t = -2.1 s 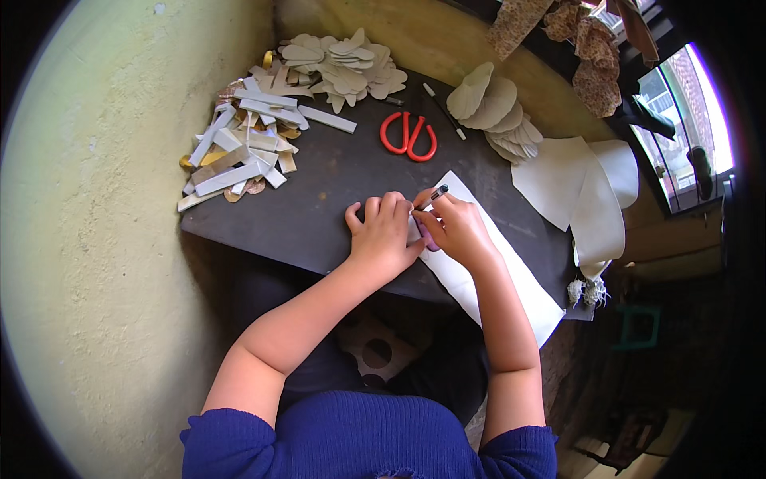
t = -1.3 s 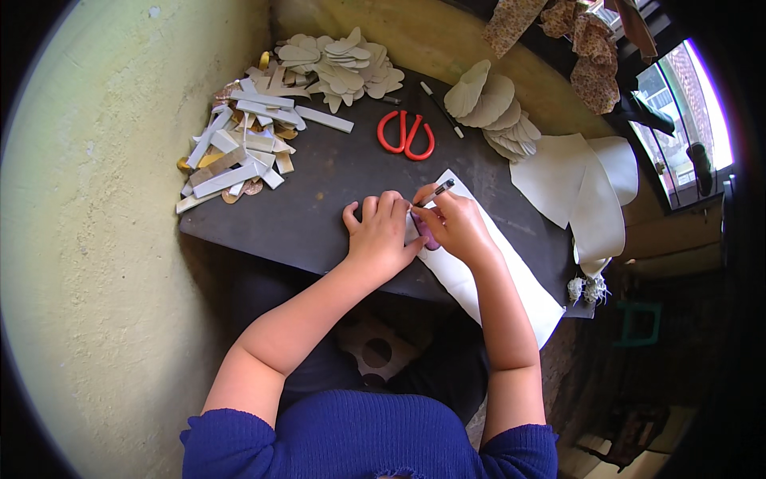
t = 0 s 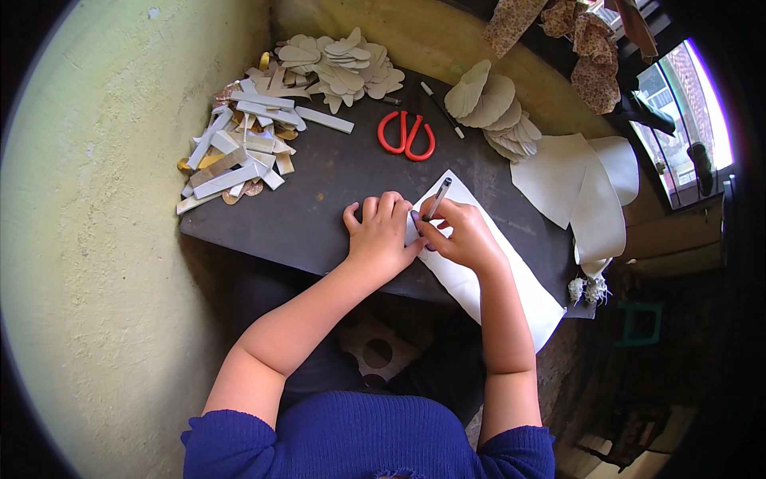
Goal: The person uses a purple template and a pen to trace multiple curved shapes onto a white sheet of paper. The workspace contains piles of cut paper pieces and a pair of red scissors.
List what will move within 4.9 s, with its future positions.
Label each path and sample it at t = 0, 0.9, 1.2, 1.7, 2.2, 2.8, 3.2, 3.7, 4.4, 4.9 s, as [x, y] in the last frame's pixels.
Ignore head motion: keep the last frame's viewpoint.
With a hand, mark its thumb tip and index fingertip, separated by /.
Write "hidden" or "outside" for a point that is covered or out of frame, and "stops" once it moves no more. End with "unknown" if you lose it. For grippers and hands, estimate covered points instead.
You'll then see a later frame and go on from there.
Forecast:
purple teardrop template: [423, 231] [427, 233] [422, 232] [412, 232] [406, 230] [407, 230] [428, 204] [432, 205] [431, 218] [432, 216]
clear pen with black grip: [438, 200] [477, 199] [489, 207] [477, 211] [482, 216] [454, 209] [467, 222] [464, 225] [454, 229] [452, 229]
left hand: [419, 243]/[409, 207] [419, 243]/[415, 212] [418, 244]/[410, 213] [410, 243]/[404, 218] [405, 242]/[403, 220] [412, 237]/[401, 221] [424, 207]/[418, 201] [425, 205]/[422, 190] [408, 212]/[425, 194] [408, 212]/[429, 186]
right hand: [420, 225]/[425, 217] [449, 212]/[455, 203] [458, 214]/[465, 208] [459, 201]/[462, 194] [469, 197]/[472, 191] [450, 198]/[452, 191] [448, 210]/[456, 193] [445, 218]/[450, 199] [435, 236]/[442, 210] [435, 234]/[440, 207]

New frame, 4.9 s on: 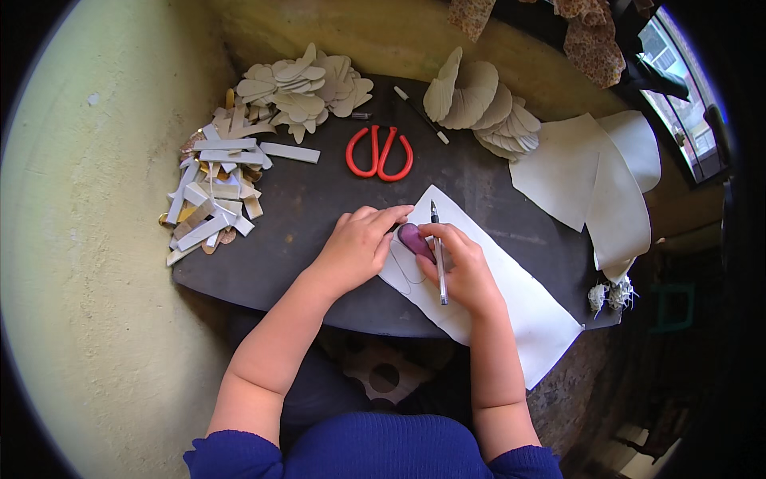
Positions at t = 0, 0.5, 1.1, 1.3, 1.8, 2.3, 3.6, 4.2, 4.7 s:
clear pen with black grip: [439, 254] [439, 253] [441, 252] [442, 253] [442, 253] [441, 253] [440, 252] [446, 248] [468, 235]
left hand: [390, 239]/[409, 208] [389, 236]/[403, 207] [394, 237]/[402, 209] [394, 236]/[402, 209] [394, 237]/[403, 210] [394, 237]/[404, 211] [392, 237]/[402, 224] [390, 257]/[406, 243] [391, 267]/[406, 245]
right hand: [422, 260]/[423, 231] [422, 260]/[424, 231] [420, 259]/[426, 230] [423, 258]/[426, 232] [421, 258]/[426, 233] [421, 259]/[424, 233] [422, 258]/[423, 232] [429, 245]/[429, 223] [442, 227]/[440, 214]

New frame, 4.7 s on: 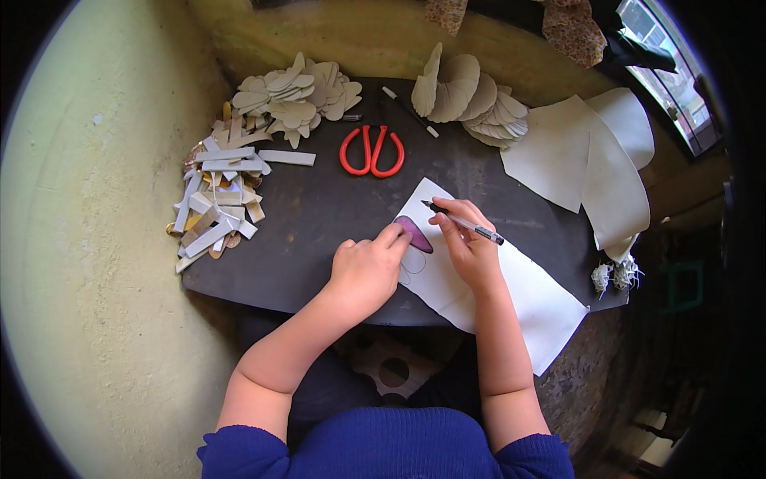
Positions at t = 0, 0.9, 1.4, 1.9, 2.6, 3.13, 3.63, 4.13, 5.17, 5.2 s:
clear pen with black grip: [463, 223] [451, 215] [451, 215] [452, 217] [447, 220] [449, 220] [451, 217] stops
left hand: [390, 260]/[404, 238] [394, 272]/[405, 239] [401, 259]/[405, 237] [410, 243]/[407, 235] stops
right hand: [436, 217]/[433, 205] [429, 222]/[428, 212] [429, 222]/[429, 213] [430, 223]/[430, 214] [429, 227]/[428, 219] [429, 227]/[431, 221] stops

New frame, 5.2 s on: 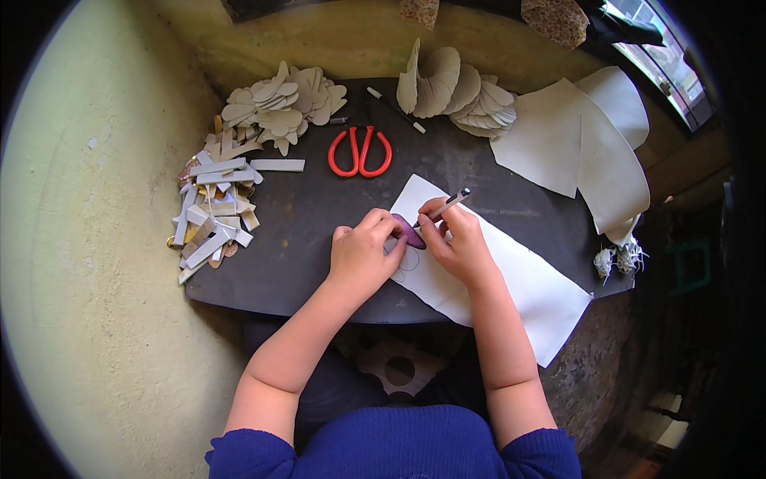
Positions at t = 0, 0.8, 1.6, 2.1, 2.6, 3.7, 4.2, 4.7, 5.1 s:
right hand: [422, 220]/[425, 216] [426, 220]/[429, 217] [428, 221]/[431, 219] [430, 223]/[433, 218] [433, 226]/[435, 222] [428, 236]/[432, 228] [430, 231]/[434, 223] [428, 227]/[431, 223] [432, 234]/[435, 226]

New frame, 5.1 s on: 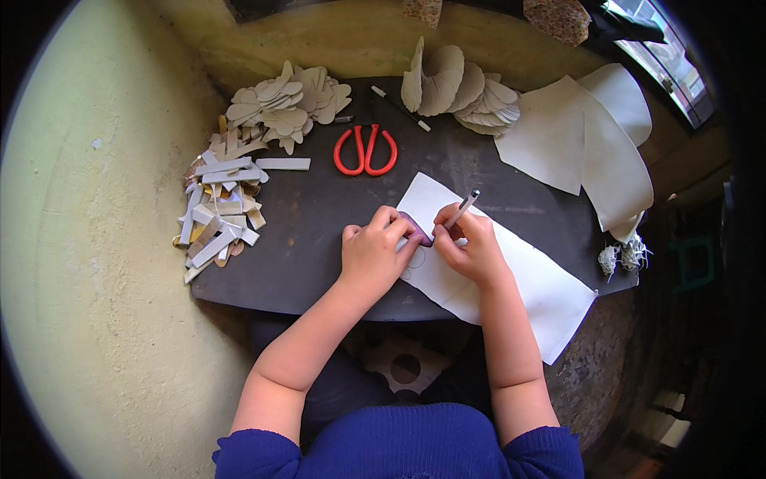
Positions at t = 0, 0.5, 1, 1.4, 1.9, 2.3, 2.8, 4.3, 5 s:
clear pen with black grip: [457, 214] [454, 226] [458, 224] [454, 229] [456, 237] [460, 240] [460, 240] [451, 245] [456, 239]
right hand: [438, 231]/[441, 224] [435, 239]/[438, 235] [438, 239]/[442, 234] [434, 241]/[437, 237] [435, 243]/[437, 240] [437, 245]/[437, 240] [436, 244]/[435, 239] [426, 247]/[425, 239] [433, 243]/[435, 240]

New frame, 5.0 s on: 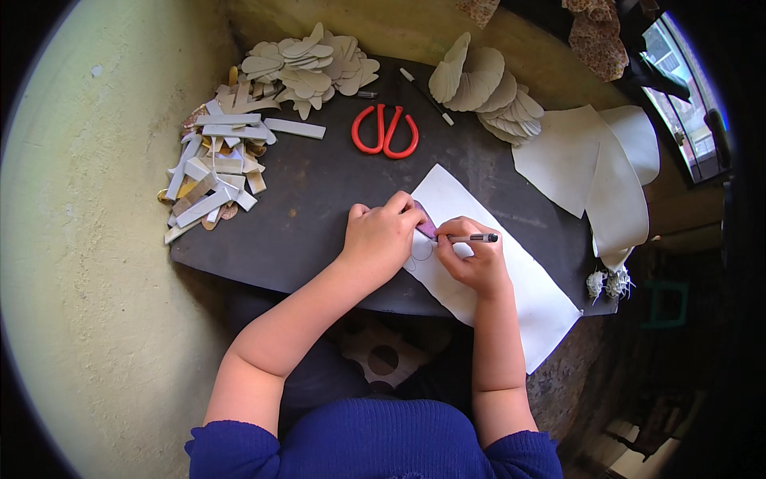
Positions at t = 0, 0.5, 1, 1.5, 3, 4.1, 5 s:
clear pen with black grip: [466, 238] [455, 247] [461, 238] [487, 215] [448, 251] stops
right hand: [441, 238]/[444, 235] [431, 243]/[429, 234] [441, 241]/[439, 230] [455, 214]/[458, 207] [427, 243]/[428, 238] stops

